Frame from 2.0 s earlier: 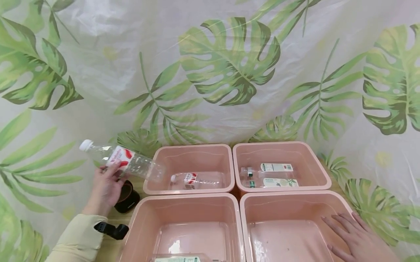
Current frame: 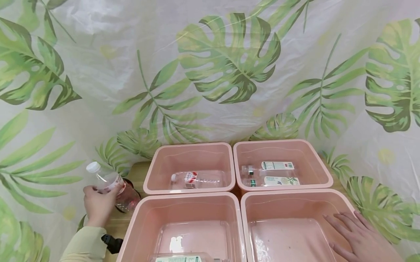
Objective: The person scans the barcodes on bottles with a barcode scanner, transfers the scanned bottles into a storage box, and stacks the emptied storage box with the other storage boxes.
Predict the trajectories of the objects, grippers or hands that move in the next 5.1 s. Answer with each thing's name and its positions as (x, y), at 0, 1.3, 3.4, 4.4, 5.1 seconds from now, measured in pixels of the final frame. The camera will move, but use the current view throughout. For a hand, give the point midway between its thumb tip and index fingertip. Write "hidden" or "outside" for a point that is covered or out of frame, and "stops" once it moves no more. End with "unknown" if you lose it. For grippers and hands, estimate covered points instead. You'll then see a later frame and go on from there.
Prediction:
clear water bottle with red and white label: (113, 186) (163, 169) (181, 178) stops
clear tea bottle with green neck band and red picture label: (184, 258) hidden (198, 247) (183, 173) (156, 171)
left hand: (105, 184) (150, 166) (191, 243) (166, 167) (137, 158)

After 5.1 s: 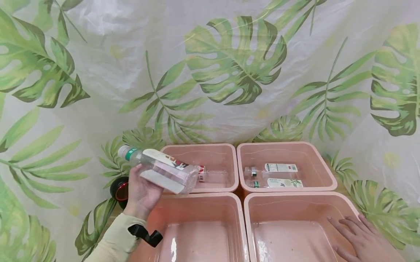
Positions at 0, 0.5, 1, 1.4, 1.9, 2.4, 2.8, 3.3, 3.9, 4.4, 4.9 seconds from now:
clear tea bottle with green neck band and red picture label: (161, 170) (157, 172) (148, 172) (129, 166) (98, 178) (106, 185) (111, 185) (108, 170) (158, 155) (197, 158) (233, 162)
left hand: (144, 157) (134, 160) (132, 157) (116, 158) (85, 169) (94, 178) (98, 177) (99, 164) (145, 152) (182, 155) (212, 158)

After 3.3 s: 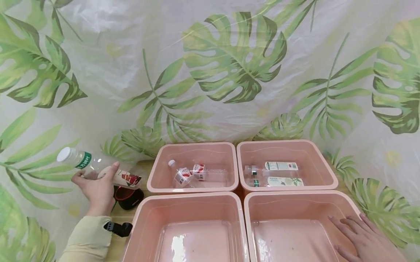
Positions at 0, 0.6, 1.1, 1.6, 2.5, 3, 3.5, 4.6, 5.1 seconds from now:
clear tea bottle with green neck band and red picture label: (105, 170) (156, 156) (195, 158) (231, 162) (271, 168) (277, 177) stops
pink plastic storage box: (188, 235) (188, 235) (188, 235) (188, 235) (188, 235) (188, 235) (188, 235) (188, 242) (178, 241)
left hand: (97, 164) (144, 152) (182, 154) (211, 157) (246, 164) (245, 170) (173, 177) (122, 240) (111, 244)

